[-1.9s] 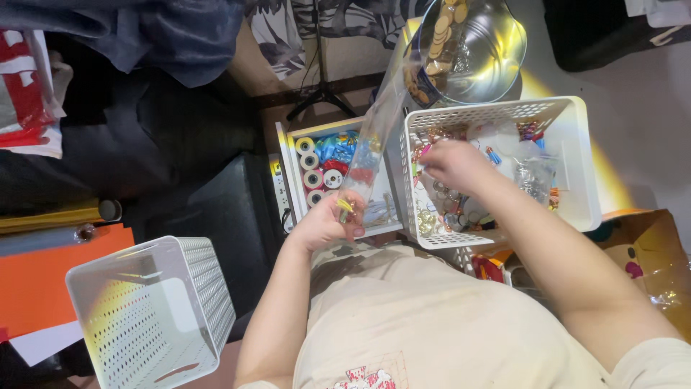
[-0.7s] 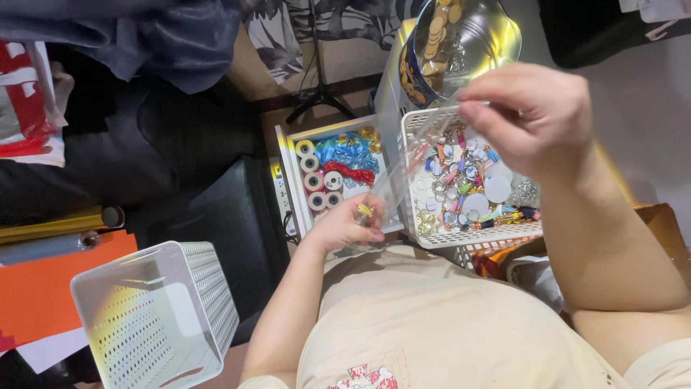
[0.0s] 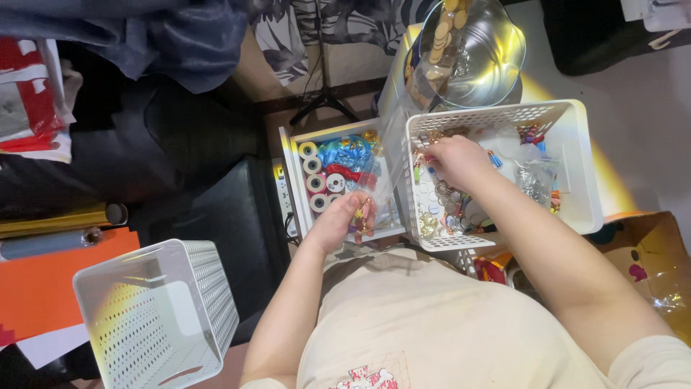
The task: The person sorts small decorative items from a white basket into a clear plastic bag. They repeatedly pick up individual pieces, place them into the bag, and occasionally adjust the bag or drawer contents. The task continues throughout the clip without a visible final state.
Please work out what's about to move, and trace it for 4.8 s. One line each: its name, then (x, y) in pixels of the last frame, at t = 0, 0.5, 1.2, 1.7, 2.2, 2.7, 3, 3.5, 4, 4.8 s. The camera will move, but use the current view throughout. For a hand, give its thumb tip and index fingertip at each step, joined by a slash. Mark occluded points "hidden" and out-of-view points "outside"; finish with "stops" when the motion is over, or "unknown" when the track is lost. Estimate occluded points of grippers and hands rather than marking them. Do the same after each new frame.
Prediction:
clear plastic bag of tassels: (387, 162) (406, 161) (407, 160) (365, 147) (376, 156) (393, 166) (393, 170) (404, 168) (410, 168) (360, 162)
magenta tassel: hidden (485, 89) (380, 216) (357, 210) (366, 213) (372, 221) (375, 224) (382, 224) (387, 223) (357, 223)
red tassel: hidden hidden hidden hidden hidden (471, 111) (446, 106) (432, 106) (393, 206) (360, 203)
left hand: (357, 193)/(373, 210) (369, 192)/(382, 210) (372, 194)/(386, 208) (340, 183)/(367, 203) (351, 187)/(374, 209) (366, 194)/(381, 219) (372, 198)/(384, 222) (377, 198)/(392, 217) (383, 198)/(396, 217) (347, 197)/(369, 217)
right hand: (433, 163)/(430, 158) (492, 87)/(498, 91) (457, 139)/(451, 118) (422, 157)/(421, 152) (416, 177)/(409, 163) (467, 111)/(458, 92) (451, 109)/(436, 84) (457, 95)/(439, 70) (462, 123)/(434, 119) (444, 149)/(442, 141)

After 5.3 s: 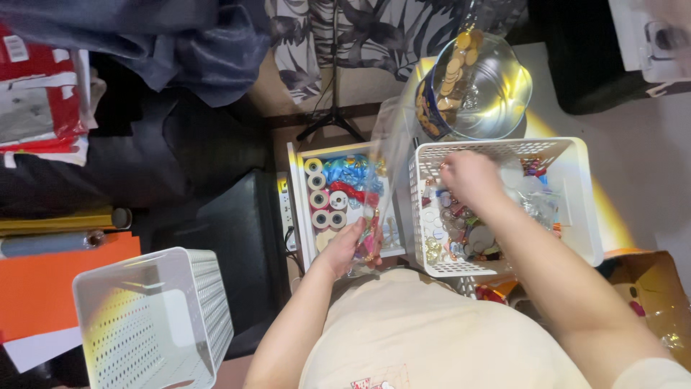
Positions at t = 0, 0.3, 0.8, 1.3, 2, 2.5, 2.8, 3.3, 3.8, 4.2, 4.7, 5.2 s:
clear plastic bag of tassels: (381, 184) (398, 191) (405, 187) (341, 178) (403, 196) (405, 194) (391, 187) (347, 184) (352, 182) (358, 193) (394, 191) (390, 194)
magenta tassel: (370, 244) (380, 245) (380, 247) (345, 244) (379, 250) (382, 254) (375, 248) (346, 251) (349, 249) (352, 254) (373, 251) (371, 256)
white tassel: hidden (444, 131) (458, 110) (348, 205) (391, 218) (395, 221) hidden hidden hidden hidden hidden hidden
brown tassel: (425, 200) (425, 200) (425, 200) (435, 189) (461, 156) (416, 172) (380, 205) hidden hidden hidden hidden hidden
purple and magenta tassels: hidden hidden hidden hidden hidden hidden hidden hidden hidden (468, 199) (448, 141) (380, 199)
left hand: (365, 217)/(379, 235) (376, 215)/(391, 239) (377, 221)/(391, 240) (334, 219)/(357, 237) (375, 224)/(389, 248) (381, 227)/(393, 247) (370, 220)/(385, 246) (336, 224)/(360, 241) (341, 224)/(362, 240) (346, 226)/(365, 242) (369, 224)/(387, 245) (366, 229)/(383, 252)
right hand: (444, 174)/(445, 171) (459, 131)/(460, 125) (469, 108)/(477, 110) (428, 207)/(428, 200) (467, 160)/(467, 150) (459, 140)/(459, 133) (506, 111)/(507, 110) (468, 180)/(470, 175) (487, 188)/(480, 173) (473, 207)/(470, 200) (452, 145)/(457, 136) (439, 139)/(450, 134)

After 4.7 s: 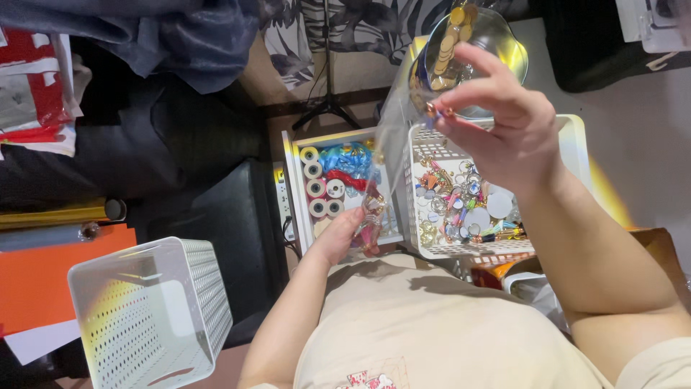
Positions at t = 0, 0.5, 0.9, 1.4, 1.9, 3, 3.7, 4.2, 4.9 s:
clear plastic bag of tassels: (387, 173) (383, 176) (323, 162) (330, 163) (391, 174) (395, 175) (339, 162) (327, 144) (364, 116)
clear bag of silver key rings: hidden hidden hidden hidden hidden hidden (473, 65) (474, 61) (418, 152)
magenta tassel: (367, 234) (365, 239) (330, 233) (333, 232) (372, 237) (376, 239) hidden hidden hidden
purple and magenta tassels: (436, 113) (373, 181) (320, 178) (327, 179) (381, 182) (382, 190) (350, 180) (328, 173) (361, 145)
orange tassel: hidden (427, 183) (429, 181) (445, 165) (426, 121) (393, 177) (357, 181) (332, 184) (368, 152)
left hand: (362, 207)/(381, 229) (359, 212)/(377, 235) (320, 209)/(345, 225) (322, 208)/(347, 227) (369, 208)/(387, 230) (370, 210)/(388, 230) (356, 238)/(353, 210) (354, 216)/(353, 197) (398, 187)/(380, 161)
right hand: (441, 118)/(446, 107) (426, 110)/(437, 104) (441, 187)/(431, 179) (452, 169)/(447, 160) (447, 110)/(428, 110) (479, 98)/(463, 77) (471, 67)/(472, 68) (473, 66)/(494, 74) (444, 157)/(436, 152)

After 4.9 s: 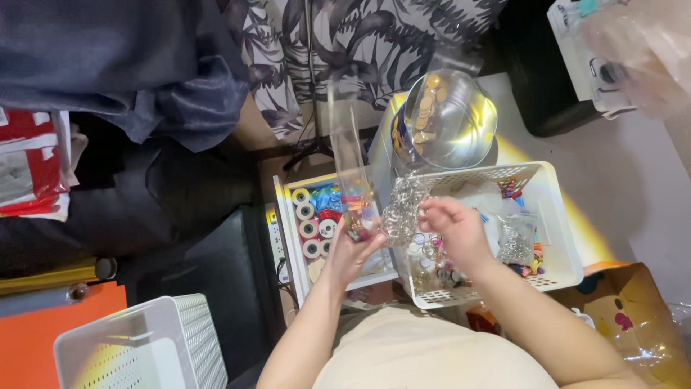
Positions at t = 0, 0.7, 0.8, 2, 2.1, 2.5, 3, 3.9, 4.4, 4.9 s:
clear plastic bag of tassels: (351, 173) (372, 196) (375, 197) (529, 130) (545, 121) (534, 93) (519, 99) (338, 137) (366, 208) (355, 214)
clear bag of silver key rings: (404, 205) (400, 237) (404, 242) (511, 203) (518, 202) (528, 175) (507, 183) (480, 140) (476, 148) (471, 152)
purple and magenta tassels: (350, 200) hidden hidden (497, 144) (516, 139) (522, 94) (522, 82) hidden hidden hidden
orange tassel: (357, 205) (357, 231) (359, 234) (498, 162) (513, 156) (522, 113) (524, 102) (340, 162) (352, 250) (341, 256)
left hand: (388, 239)/(369, 214) (366, 256)/(363, 232) (370, 258)/(365, 236) (511, 221)/(478, 184) (505, 202)/(485, 182) (504, 167)/(494, 149) (505, 160)/(495, 136) (364, 199)/(349, 168) (367, 278)/(356, 246) (340, 283)/(344, 255)
right hand: (429, 210)/(421, 205) (505, 143)/(508, 149) (519, 153)/(517, 157) (515, 189)/(520, 198) (518, 187)/(523, 193) (582, 192)/(581, 169) (520, 183)/(523, 174) (632, 46)/(607, 57) (599, 145)/(606, 125) (440, 235)/(436, 224)

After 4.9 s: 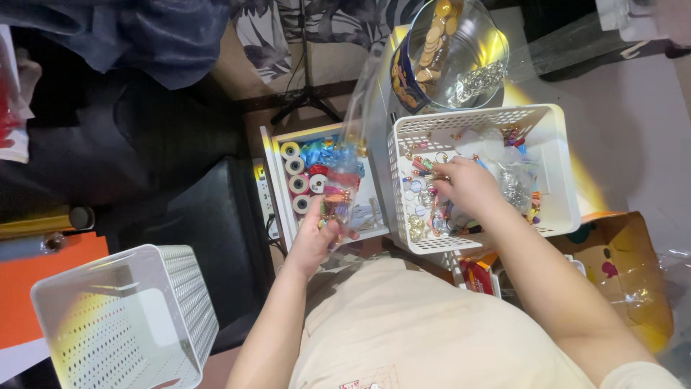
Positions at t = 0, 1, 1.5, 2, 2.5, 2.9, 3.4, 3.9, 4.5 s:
clear plastic bag of tassels: (354, 151) (428, 182) (442, 165) (439, 171) (363, 154) (391, 163) (399, 174) (371, 170) (389, 173)
orange tassel: (338, 197) (384, 218) (393, 218) hidden hidden hidden hidden hidden hidden
cream tassel: hidden (467, 135) (418, 214) hidden hidden hidden hidden hidden hidden
beige tassel: hidden hidden hidden hidden (439, 164) (464, 133) (358, 200) hidden hidden
mint green tassel: hidden hidden hidden hidden (430, 167) (430, 167) (430, 167) (443, 162) (460, 154)
dusty pink tassel: hidden hidden hidden hidden (419, 164) (419, 164) (419, 164) (443, 157) (474, 149)
left hand: (337, 223)/(341, 198) (371, 230)/(391, 219) (381, 260)/(399, 211) (409, 208)/(397, 174) (369, 217)/(352, 189) (364, 212)/(349, 188) (370, 216)/(352, 191) (357, 223)/(329, 195) (361, 223)/(337, 194)
right hand: (440, 182)/(436, 170) (498, 134)/(496, 119) (520, 103)/(506, 92) (491, 148)/(500, 134) (439, 173)/(438, 162) (480, 138)/(477, 122) (497, 121)/(501, 111) (422, 173)/(424, 166) (473, 151)/(473, 142)

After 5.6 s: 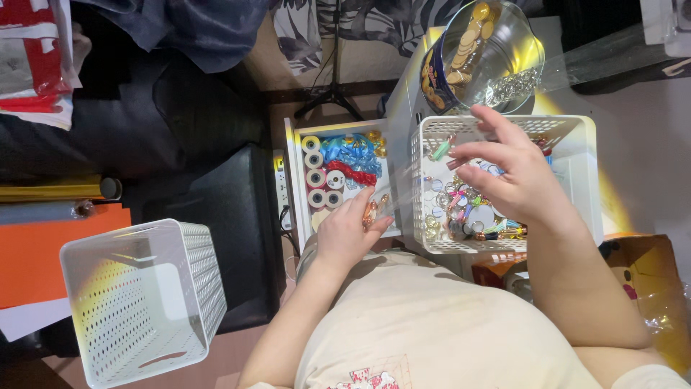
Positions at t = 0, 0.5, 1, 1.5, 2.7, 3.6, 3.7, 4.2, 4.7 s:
clear plastic bag of tassels: (416, 178) (426, 175) (400, 163) (382, 159) (410, 170) (411, 166) (384, 144) (267, 161) (264, 226)
mint green tassel: (441, 150) (382, 198) (375, 198) (358, 199) hidden hidden hidden hidden hidden
dusty pink tassel: (458, 162) (457, 170) (364, 207) (345, 209) (369, 209) (368, 206) hidden hidden hidden
light pink tassel: hidden hidden hidden hidden (464, 132) (388, 185) (367, 179) (284, 195) (282, 241)
left hand: (391, 220)/(373, 188) (395, 219)/(375, 190) (391, 217)/(369, 189) (371, 220)/(344, 189) (380, 217)/(369, 194) (385, 215)/(370, 189) (377, 208)/(361, 186) (306, 210)/(290, 194) (293, 257)/(280, 244)
right hand: (461, 169)/(454, 153) (494, 169)/(486, 163) (491, 131)/(493, 121) (436, 156)/(440, 152) (455, 139)/(459, 125) (484, 142)/(482, 136) (485, 155)/(485, 150) (456, 201)/(453, 195) (412, 277)/(411, 276)

